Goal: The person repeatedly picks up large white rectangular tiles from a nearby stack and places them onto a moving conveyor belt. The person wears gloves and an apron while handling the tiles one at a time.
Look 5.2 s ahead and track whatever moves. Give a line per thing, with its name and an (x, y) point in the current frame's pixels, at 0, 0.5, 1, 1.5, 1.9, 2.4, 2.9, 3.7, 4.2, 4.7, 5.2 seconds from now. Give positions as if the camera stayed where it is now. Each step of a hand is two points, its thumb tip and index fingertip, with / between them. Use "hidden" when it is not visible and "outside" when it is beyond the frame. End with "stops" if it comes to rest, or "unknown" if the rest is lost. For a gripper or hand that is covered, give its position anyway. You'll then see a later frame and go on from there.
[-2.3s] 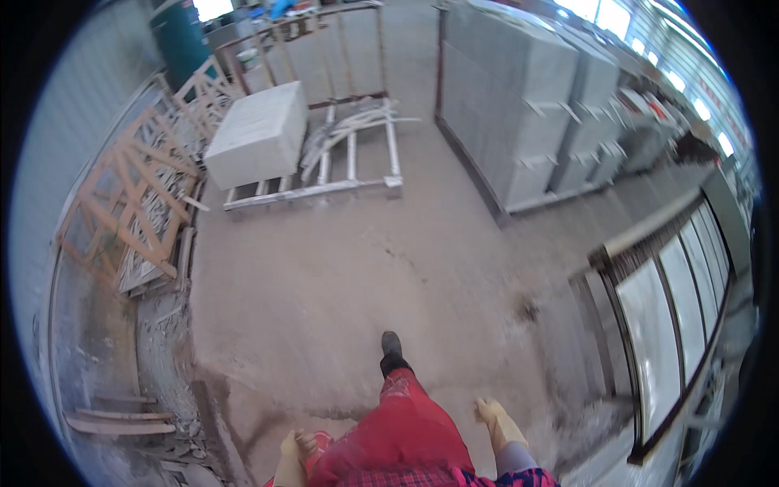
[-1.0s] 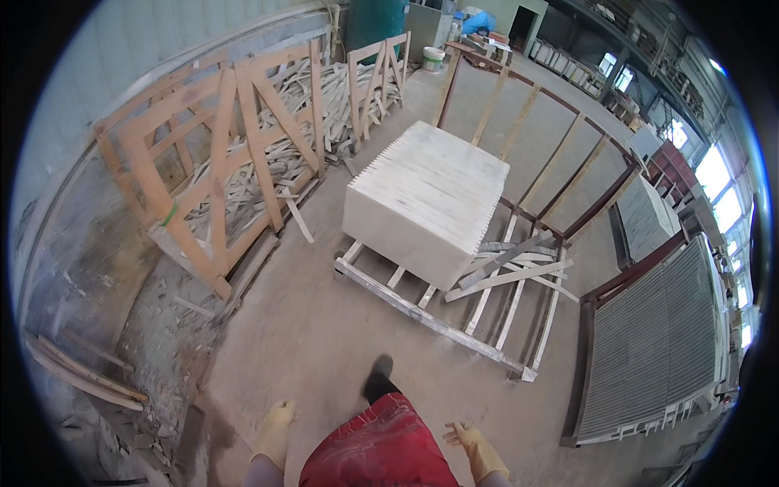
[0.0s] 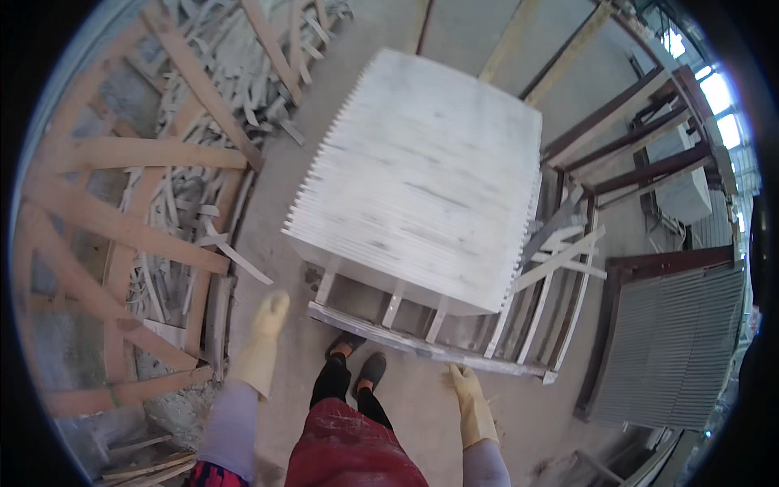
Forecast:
white marble tile: (387, 282) (388, 284) (390, 286) (390, 282) (390, 279) (388, 293) (375, 368) (420, 410) outside outside outside
left hand: (285, 297)/(278, 296) (290, 228)/(279, 235) (285, 236)/(277, 243) (288, 231)/(277, 243) (290, 228)/(276, 242) (273, 248)/(278, 252) (245, 304)/(247, 306) (401, 331)/(392, 337) (587, 422)/(584, 423) (614, 449)/(613, 447) (610, 485)/(610, 485)
right hand: (452, 363)/(448, 365) (480, 316)/(488, 318) (479, 321)/(487, 322) (481, 313)/(489, 319) (481, 315)/(493, 315) (479, 321)/(479, 316) (470, 404)/(460, 407) outside outside outside outside

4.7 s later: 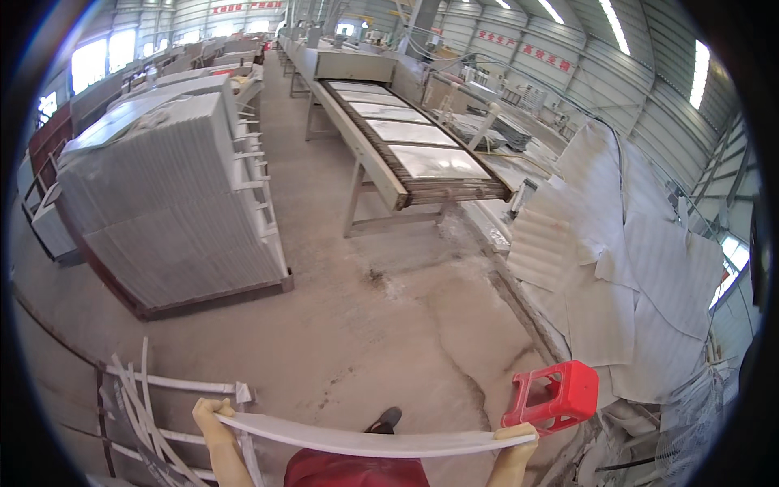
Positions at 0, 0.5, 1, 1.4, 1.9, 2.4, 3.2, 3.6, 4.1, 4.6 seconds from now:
white marble tile: (371, 441) (456, 308) (475, 233) (488, 190) (491, 173) (480, 167) (469, 174) (459, 186) (457, 197) (462, 197)
left hand: (215, 406)/(215, 409) (290, 314)/(288, 319) (349, 246)/(349, 249) (391, 212)/(391, 214) (416, 199)/(417, 200) (419, 180)/(419, 181) (408, 180)/(407, 186) (412, 224)/(408, 241) (412, 217)/(408, 233) (409, 226)/(405, 240)
right hand: (514, 422)/(506, 430) (527, 326)/(520, 338) (528, 259)/(526, 267) (538, 218)/(536, 225) (520, 189)/(519, 196) (504, 188)/(503, 188) (489, 181)/(484, 176) (501, 185)/(498, 185) (499, 210)/(495, 219) (502, 208)/(502, 218)

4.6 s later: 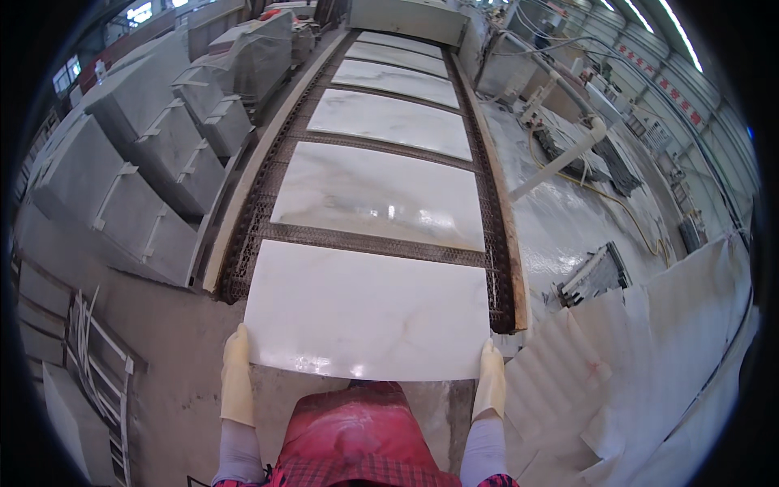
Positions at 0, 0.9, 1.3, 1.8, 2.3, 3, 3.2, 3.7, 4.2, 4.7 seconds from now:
white marble tile: (368, 313) (364, 310) (357, 307) (358, 304) (358, 303) (364, 297) stops
left hand: (240, 324)/(245, 334) (243, 323)/(247, 332) (245, 324)/(248, 335) (247, 320)/(251, 330) (246, 320)/(252, 329) (244, 350)/(262, 356) (254, 391)/(270, 401) (242, 472)/(255, 472) outside outside
right hand: (491, 338)/(487, 348) (490, 342)/(485, 351) (491, 336)/(488, 346) (490, 334)/(487, 342) (488, 332)/(487, 340) (476, 388)/(463, 389) (454, 415)/(445, 418) (416, 387)/(413, 382) (334, 395)/(330, 390) (346, 396)/(350, 399)

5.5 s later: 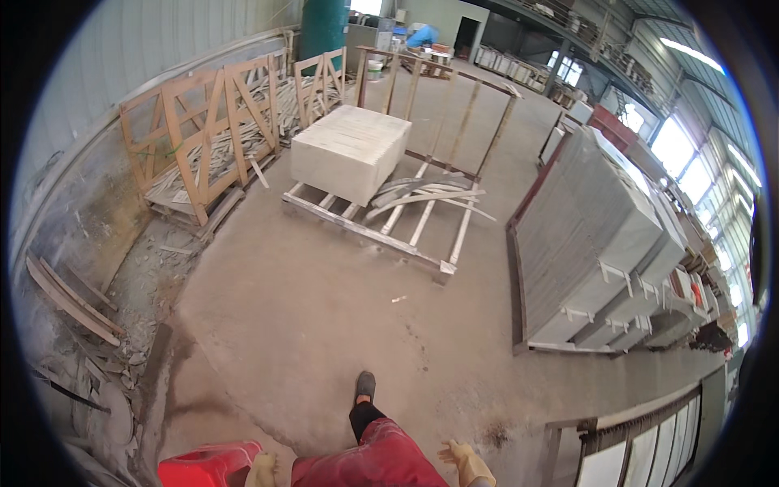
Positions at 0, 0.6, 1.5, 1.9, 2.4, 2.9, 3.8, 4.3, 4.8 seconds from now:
white marble tile: (330, 173) (330, 173) (330, 173) (330, 173) (330, 173) (329, 179) (303, 175) (318, 174) (333, 210)
left hand: (272, 451)/(276, 455) (271, 349)/(274, 355) (272, 215)/(276, 220) (270, 195)/(267, 201) (285, 157)/(282, 162) (293, 150)/(288, 158) (270, 149)/(271, 152) (326, 127)/(327, 132) (380, 147)/(382, 158)
right hand: (449, 440)/(442, 441) (423, 316)/(418, 322) (374, 235)/(370, 242) (364, 220)/(366, 228) (374, 183)/(383, 186) (376, 188)/(378, 188) (345, 170)/(337, 175) (317, 193)/(309, 189) (293, 239)/(285, 236)

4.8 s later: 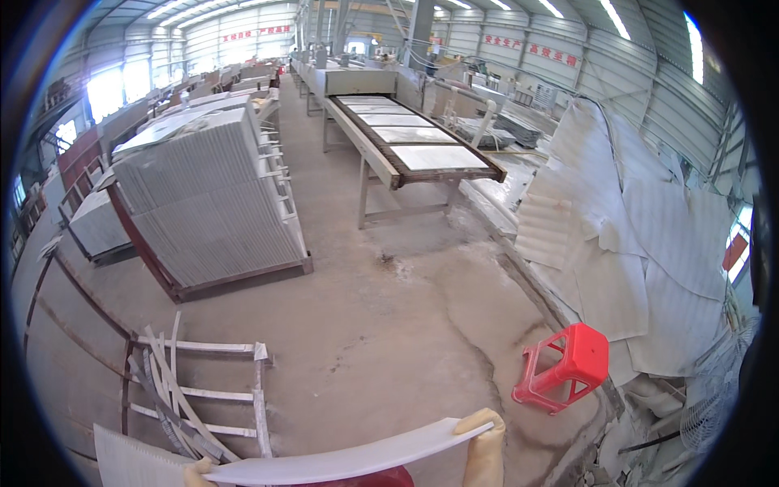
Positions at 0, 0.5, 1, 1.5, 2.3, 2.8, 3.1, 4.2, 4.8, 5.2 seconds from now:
white marble tile: (351, 460) (391, 358) (445, 283) (467, 234) (474, 182) (468, 166) (463, 165) (450, 185) (447, 191) (451, 203)
left hand: (197, 458)/(204, 452) (254, 341)/(254, 342) (322, 273)/(321, 275) (369, 229)/(367, 230) (410, 187)/(407, 187) (416, 169)/(412, 170) (413, 168)/(408, 168) (412, 198)/(409, 210) (408, 200)/(407, 216) (410, 214)/(409, 230)
right hand: (464, 422)/(469, 429) (504, 355)/(502, 363) (527, 286)/(526, 290) (530, 236)/(530, 239) (518, 181)/(517, 182) (501, 165)/(502, 167) (496, 164)/(496, 163) (481, 168)/(480, 167) (497, 190)/(493, 199) (502, 200)/(497, 208)

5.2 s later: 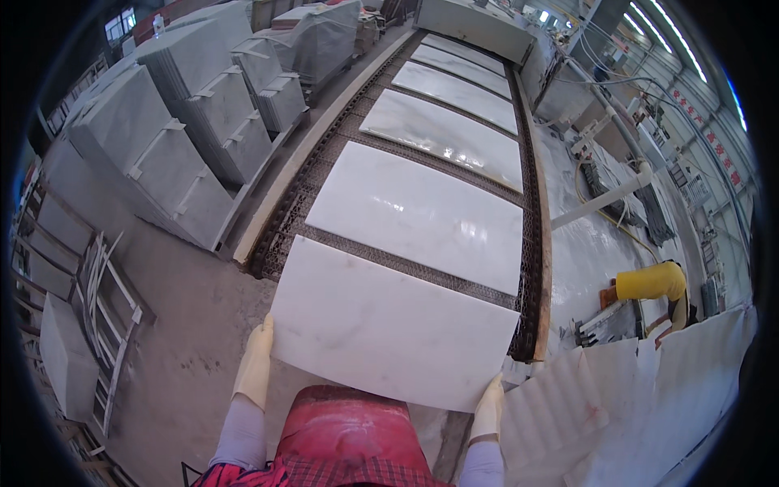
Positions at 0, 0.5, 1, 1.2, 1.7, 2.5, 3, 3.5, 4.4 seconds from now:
white marble tile: (389, 326) (393, 328) (392, 327) (395, 326) (393, 321) (398, 317) (396, 314) (398, 313) (397, 304)
left hand: (269, 313)/(269, 327) (267, 312)/(267, 327) (267, 308)/(269, 323) (268, 308)/(269, 322) (270, 305)/(270, 320) (273, 298)/(273, 314) (274, 295)/(274, 309) (275, 298)/(278, 312) (279, 291)/(279, 307)
right hand: (500, 372)/(488, 370) (502, 371)/(491, 377) (498, 370)/(497, 370) (498, 370)/(500, 370) (499, 370)/(505, 369) (499, 367)/(504, 364) (496, 364)/(502, 362) (500, 361)/(506, 361) (505, 384)/(508, 382)

